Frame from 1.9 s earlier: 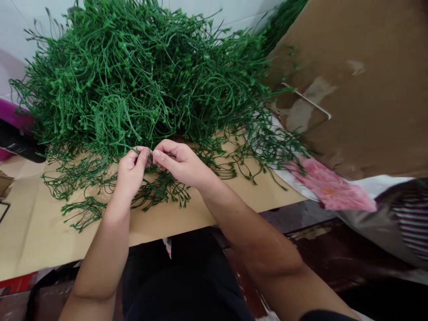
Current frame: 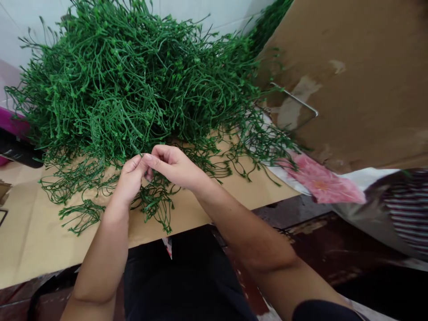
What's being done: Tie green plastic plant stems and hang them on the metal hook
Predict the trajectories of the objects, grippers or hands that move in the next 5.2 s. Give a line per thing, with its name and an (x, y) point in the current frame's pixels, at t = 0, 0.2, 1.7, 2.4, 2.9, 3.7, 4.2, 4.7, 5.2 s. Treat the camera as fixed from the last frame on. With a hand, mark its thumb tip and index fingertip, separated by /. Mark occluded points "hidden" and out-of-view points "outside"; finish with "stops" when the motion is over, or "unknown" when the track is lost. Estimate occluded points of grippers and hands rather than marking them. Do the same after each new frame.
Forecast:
green plastic stem bunch: (152, 185) (153, 191) (156, 168) (156, 163) (160, 154) (161, 154) (162, 151) (177, 177) (160, 155)
left hand: (151, 155)/(150, 173) (152, 154)/(147, 175) (152, 158)/(147, 150) (150, 153)/(146, 153) (160, 158)/(158, 177) (155, 159)/(156, 176) (158, 161)/(158, 179) (169, 179)/(160, 195) (149, 159)/(152, 176)
right hand: (143, 157)/(156, 166) (146, 153)/(152, 173) (151, 156)/(158, 158) (158, 157)/(161, 160) (156, 145)/(176, 158) (157, 161)/(159, 160) (162, 149)/(170, 155) (178, 134)/(186, 139) (268, 113)/(286, 99)

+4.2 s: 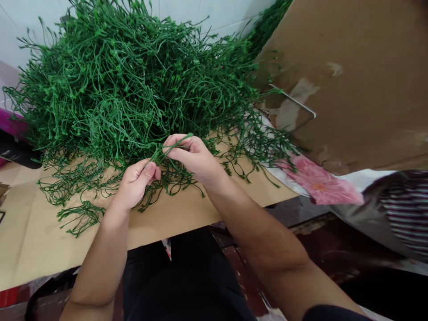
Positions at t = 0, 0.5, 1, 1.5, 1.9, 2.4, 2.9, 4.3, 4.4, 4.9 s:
green plastic stem bunch: (161, 152) (176, 179) (159, 157) (160, 162) (160, 155) (164, 154) (161, 159) (149, 156) stops
left hand: (157, 163)/(157, 180) (168, 181)/(159, 196) (148, 161)/(151, 178) (153, 159)/(152, 173) (153, 161)/(153, 172) (158, 162)/(153, 176) (148, 157)/(152, 171) (147, 155)/(149, 163) stops
right hand: (161, 151)/(169, 157) (177, 135)/(184, 141) (266, 115)/(283, 101) (161, 161)/(157, 161) (170, 157)/(165, 161) (165, 150)/(165, 157) (273, 96)/(261, 105) (151, 159)/(155, 161) (153, 158)/(157, 159) (146, 158)/(152, 153)

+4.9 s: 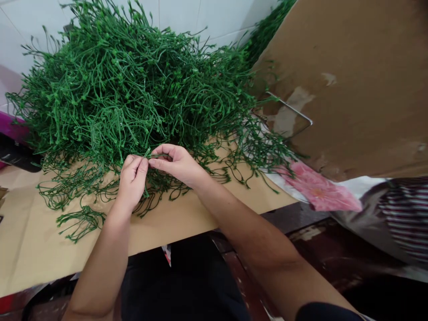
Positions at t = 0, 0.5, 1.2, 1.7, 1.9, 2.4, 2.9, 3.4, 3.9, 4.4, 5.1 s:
green plastic stem bunch: (148, 164) (144, 163) (150, 162) (151, 160) (154, 164) (156, 177) (146, 168) (146, 168) (148, 163) (150, 162) (142, 171)
left hand: (147, 160)/(149, 171) (143, 159)/(145, 170) (149, 161)/(143, 176) (149, 162)/(146, 178) (151, 164)/(150, 179) (150, 172)/(150, 188) (144, 161)/(151, 167) (145, 159)/(148, 168) (147, 161)/(147, 157) (149, 163)/(148, 169) (142, 158)/(144, 158)
right hand: (146, 164)/(152, 159) (163, 153)/(153, 159) (146, 171)/(154, 161) (154, 164)/(154, 170) (159, 161)/(162, 169) (183, 128)/(182, 137) (269, 113)/(272, 114) (144, 164)/(146, 162) (154, 162)/(156, 164) (147, 168)/(154, 169) (145, 169)/(153, 169)

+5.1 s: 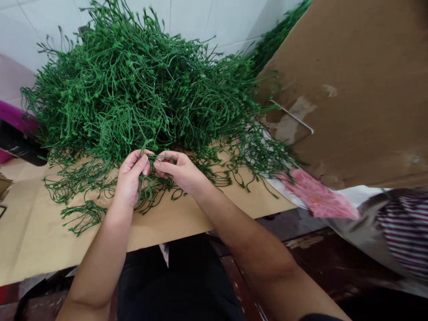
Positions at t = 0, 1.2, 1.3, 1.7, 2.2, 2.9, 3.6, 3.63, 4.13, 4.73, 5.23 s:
green plastic stem bunch: (148, 168) (156, 157) (157, 156) (156, 158) (159, 158) (152, 168) (152, 174) (152, 173) (151, 167) (154, 168) (154, 169)
left hand: (149, 155)/(151, 155) (156, 159)/(152, 166) (156, 158)/(150, 167) (158, 160)/(153, 174) (158, 161)/(154, 173) (154, 158)/(148, 174) (148, 154)/(145, 170) (148, 154)/(144, 169) (154, 156)/(146, 170) (154, 153)/(148, 172) (148, 150)/(145, 173)
right hand: (152, 166)/(158, 166) (158, 162)/(161, 169) (158, 161)/(161, 167) (155, 161)/(155, 160) (163, 162)/(158, 164) (156, 165)/(155, 169) (155, 161)/(159, 167) (155, 160)/(159, 167) (152, 163)/(156, 173) (154, 162)/(160, 169) (166, 147)/(172, 166)

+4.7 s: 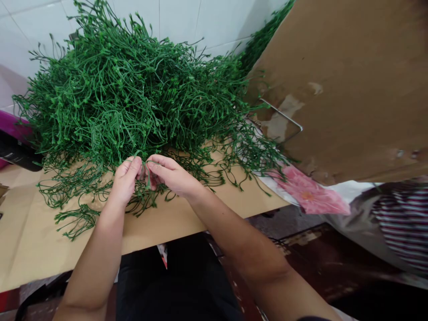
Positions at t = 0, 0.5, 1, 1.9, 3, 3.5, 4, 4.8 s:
green plastic stem bunch: (145, 171) (144, 172) (137, 173) (146, 171) (117, 178) (122, 161) (128, 174) (134, 165)
left hand: (143, 156)/(140, 175) (137, 154)/(136, 176) (138, 155)/(133, 174) (145, 160)/(146, 175) (85, 150)/(91, 173) (88, 149)/(100, 162) (95, 146)/(107, 165) (146, 166)/(145, 162)
right hand: (144, 165)/(151, 172) (153, 150)/(162, 168) (237, 123)/(245, 138) (144, 171)/(147, 170) (197, 122)/(202, 148) (242, 130)/(246, 128) (134, 172)/(137, 171) (140, 160)/(137, 151)

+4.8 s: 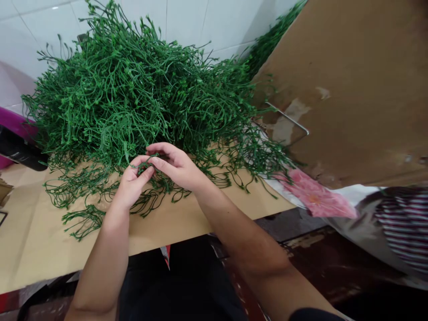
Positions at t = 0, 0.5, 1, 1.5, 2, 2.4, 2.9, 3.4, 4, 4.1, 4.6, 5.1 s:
green plastic stem bunch: (144, 166) (145, 165) (147, 172) (143, 177) (148, 166) (146, 161) (147, 174) (143, 167) (148, 164) (150, 163) stops
left hand: (157, 167)/(155, 163) (149, 162)/(148, 167) (148, 162)/(146, 178) (144, 158)/(143, 174) (147, 158)/(150, 171) (153, 162)/(152, 173) (145, 163)/(147, 180) (135, 152)/(145, 155) (152, 160)/(160, 154) (151, 160)/(163, 155) (153, 162)/(159, 155) (159, 163)/(157, 158)
right hand: (151, 161)/(147, 152) (148, 172)/(155, 160) (153, 162)/(161, 173) (167, 145)/(176, 157) (153, 164)/(155, 166) (153, 164)/(158, 168) (163, 157)/(169, 168) (254, 122)/(258, 134) (150, 170)/(156, 177) (152, 165)/(155, 174) (159, 162)/(161, 168) (157, 163)/(161, 168)

